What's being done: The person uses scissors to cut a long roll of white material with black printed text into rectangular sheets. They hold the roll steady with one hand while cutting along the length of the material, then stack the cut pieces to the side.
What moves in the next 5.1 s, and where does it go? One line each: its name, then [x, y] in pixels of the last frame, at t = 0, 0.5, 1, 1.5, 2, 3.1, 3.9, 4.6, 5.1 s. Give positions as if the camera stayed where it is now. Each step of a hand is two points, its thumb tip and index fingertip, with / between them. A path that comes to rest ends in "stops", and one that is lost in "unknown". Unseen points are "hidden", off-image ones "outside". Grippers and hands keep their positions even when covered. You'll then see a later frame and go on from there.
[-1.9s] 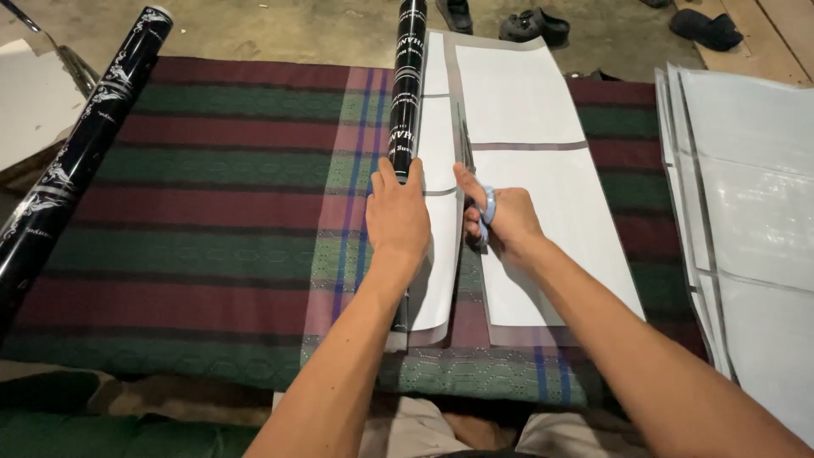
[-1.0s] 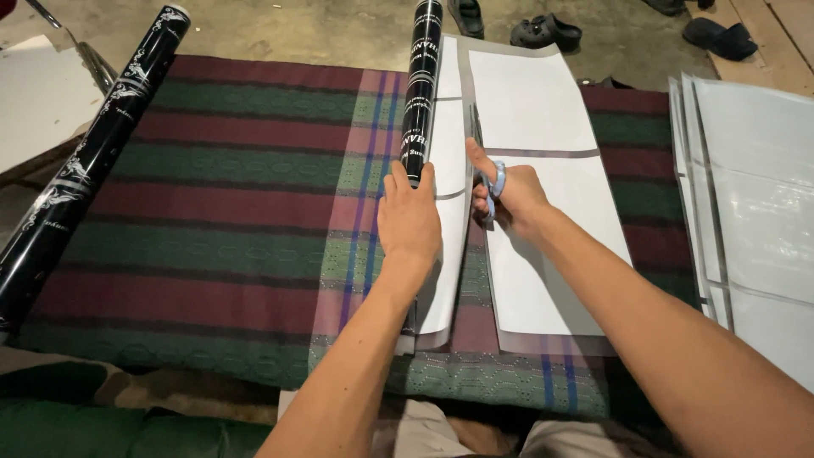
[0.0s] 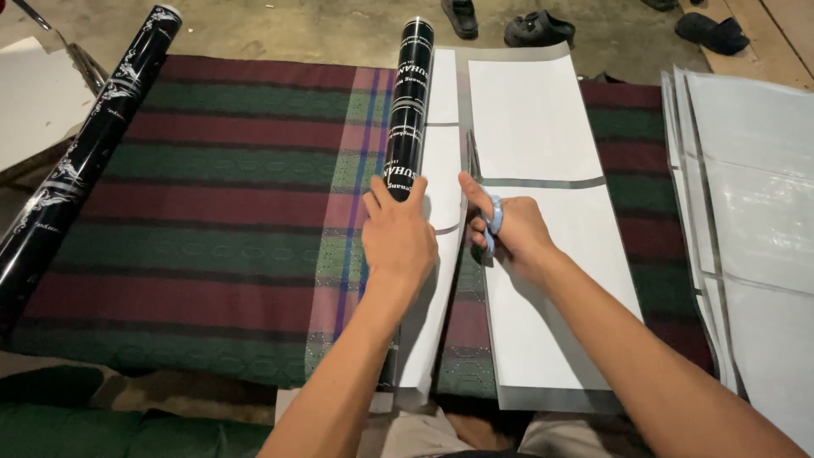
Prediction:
blue-handled scissors: [481, 195] [482, 187] [480, 165] [480, 164] [480, 194] [480, 153] [481, 179] [482, 157] [480, 146]
black printed roll with white backing: [401, 181] [402, 179] [401, 179] [400, 179] [390, 193] [387, 192] [383, 200] [381, 191] [382, 190]
cut white rectangular sheet: [549, 219] [549, 219] [549, 219] [549, 219] [552, 243] [543, 256] stops
left hand: [423, 226]/[421, 189] [410, 217]/[419, 176] [407, 215]/[419, 175] [404, 217]/[416, 175] [414, 226]/[407, 193] [420, 208]/[407, 183] [420, 219]/[401, 208] [422, 203]/[401, 183] [422, 201]/[401, 180]
right hand: [458, 177]/[469, 216] [456, 167]/[466, 209] [457, 139]/[470, 183] [452, 147]/[466, 188] [462, 177]/[470, 215] [453, 127]/[467, 170] [454, 160]/[468, 200] [458, 133]/[471, 177] [459, 122]/[470, 163]

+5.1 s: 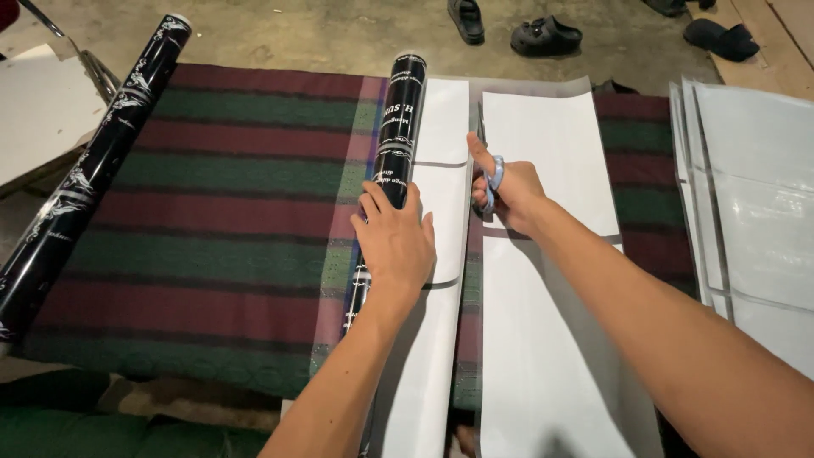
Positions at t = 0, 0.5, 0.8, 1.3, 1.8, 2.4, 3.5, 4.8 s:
blue-handled scissors: [487, 160] [486, 147] [487, 140] [486, 132] [484, 121] [483, 116] [642, 221] outside
cut white rectangular sheet: [549, 275] [549, 275] [549, 275] [549, 275] [549, 275] [549, 275] [560, 280] outside
left hand: [429, 215]/[408, 193] [430, 213]/[409, 192] [430, 212]/[410, 191] [430, 213]/[410, 191] [430, 212]/[410, 191] [428, 214]/[409, 191] [510, 264]/[486, 245] [808, 349]/[804, 301]
right hand: [466, 137]/[476, 177] [460, 125]/[471, 164] [463, 116]/[472, 157] [459, 110]/[473, 149] [460, 95]/[475, 134] [454, 100]/[474, 134] [610, 264]/[645, 247] outside

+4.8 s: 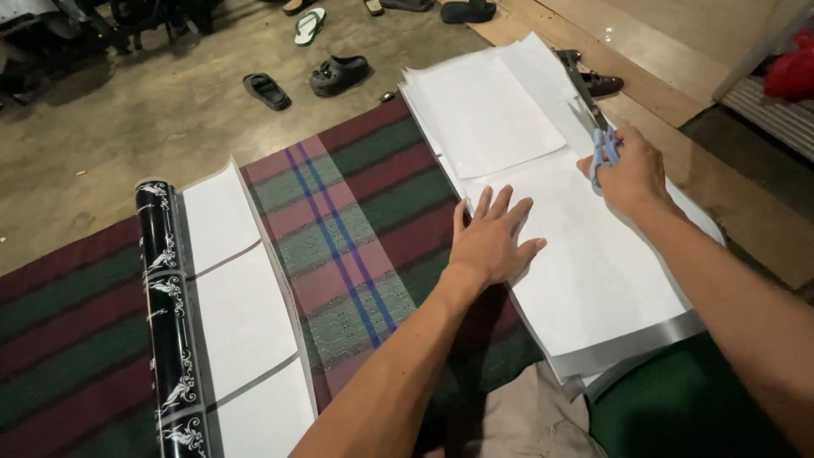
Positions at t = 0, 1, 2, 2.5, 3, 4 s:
blue-handled scissors: [600, 127] [523, 122] [290, 298] [321, 224] [322, 248] [320, 237]
black printed roll with white backing: [169, 324] [169, 324] [113, 374] [192, 282] [181, 270] [185, 222]
cut white rectangular sheet: [547, 204] [497, 206] stops
left hand: [543, 240]/[529, 202] [440, 223]/[423, 184] [130, 397]/[70, 363] [211, 292]/[165, 271] [236, 370]/[171, 329] [269, 301]/[235, 273]
right hand: [577, 163]/[606, 153] [522, 169]/[545, 137] [294, 349]/[313, 313] [327, 265]/[339, 242] [328, 291]/[344, 258] [314, 286]/[335, 255]

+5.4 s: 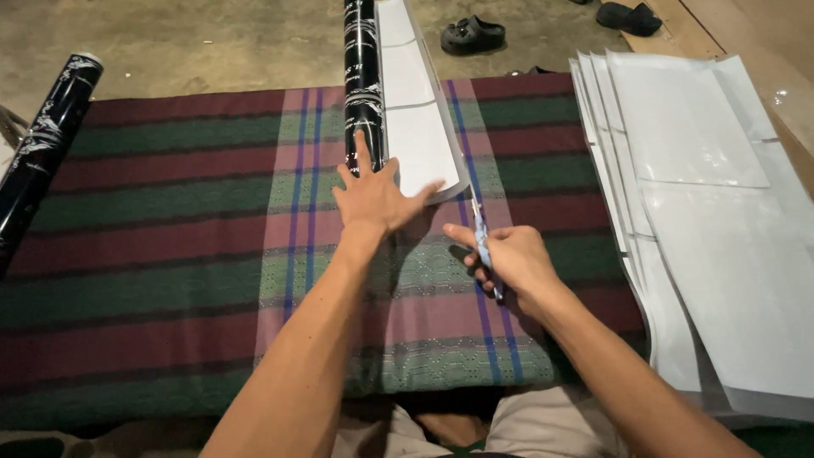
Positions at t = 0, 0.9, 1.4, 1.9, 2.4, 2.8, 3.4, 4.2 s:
right hand: [447, 232]/[467, 252] [461, 270]/[456, 274] [465, 259]/[461, 268] [466, 254]/[472, 273] [474, 258]/[464, 264] [451, 237]/[467, 262] [458, 239]/[473, 256] [452, 216]/[466, 242]

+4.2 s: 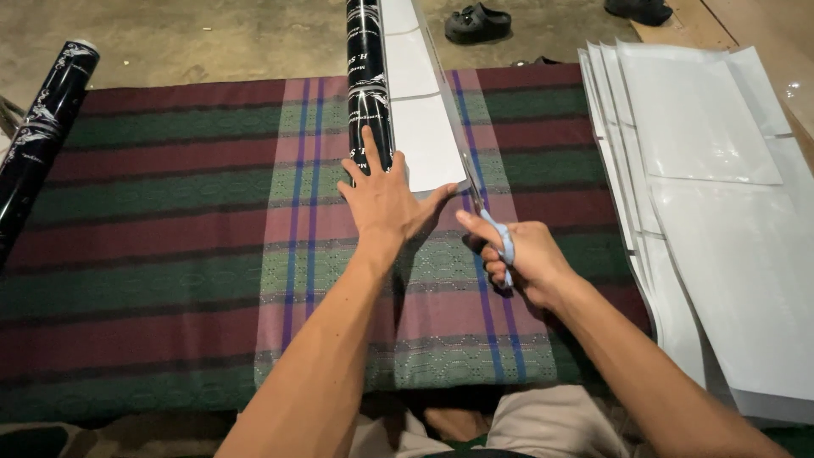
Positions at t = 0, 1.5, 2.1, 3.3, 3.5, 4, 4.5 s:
blue-handled scissors: [485, 214] [482, 199] [482, 191] [478, 170] [475, 161] [469, 155] [467, 146]
left hand: [452, 188]/[398, 159] [453, 198]/[397, 158] [455, 199]/[397, 158] [442, 191]/[397, 160] [437, 193]/[397, 159] stops
right hand: [457, 213]/[472, 240] [457, 198]/[473, 223] [448, 178]/[466, 209] [444, 155]/[460, 188] [442, 147]/[457, 183] [434, 142]/[453, 176] [432, 133]/[452, 160]

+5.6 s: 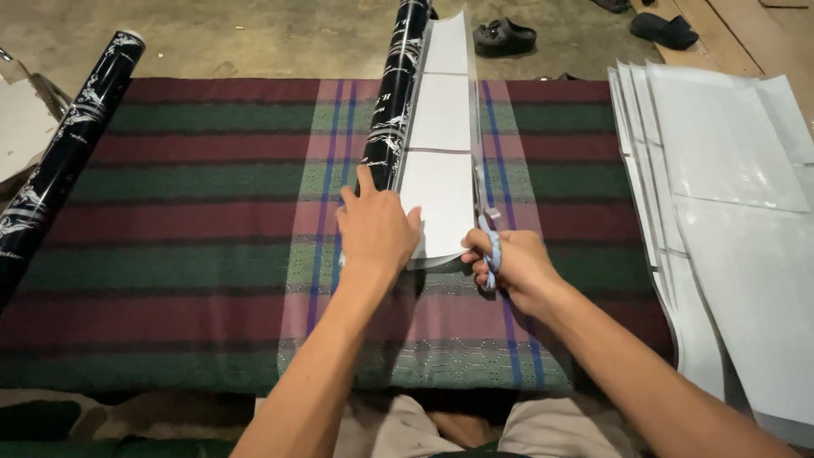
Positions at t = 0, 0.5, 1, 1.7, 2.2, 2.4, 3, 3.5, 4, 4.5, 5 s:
blue-handled scissors: [486, 235] [489, 215] [506, 213] [503, 207] [501, 190] [500, 183] [496, 173] [492, 160] [493, 149] [491, 152] [491, 204]
black printed roll with white backing: [388, 127] [378, 124] [379, 130] [381, 131] [382, 131] [382, 130] [378, 130] [378, 134] [379, 136] [378, 137] [365, 171]
left hand: [417, 215]/[389, 218] [393, 191]/[382, 169] [404, 204]/[397, 163] [405, 205]/[396, 163] [402, 204]/[395, 163] [400, 205]/[393, 164] [400, 203]/[393, 162] [398, 206]/[391, 165] [399, 208]/[391, 166] [398, 207]/[391, 166] [390, 250]/[371, 214]
right hand: [460, 244]/[468, 252] [454, 205]/[470, 227] [469, 205]/[490, 226] [472, 190]/[492, 221] [470, 171]/[489, 201] [468, 163]/[485, 194] [465, 156]/[485, 184] [460, 144]/[482, 171] [461, 130]/[482, 157] [458, 137]/[479, 162] [465, 209]/[481, 218]

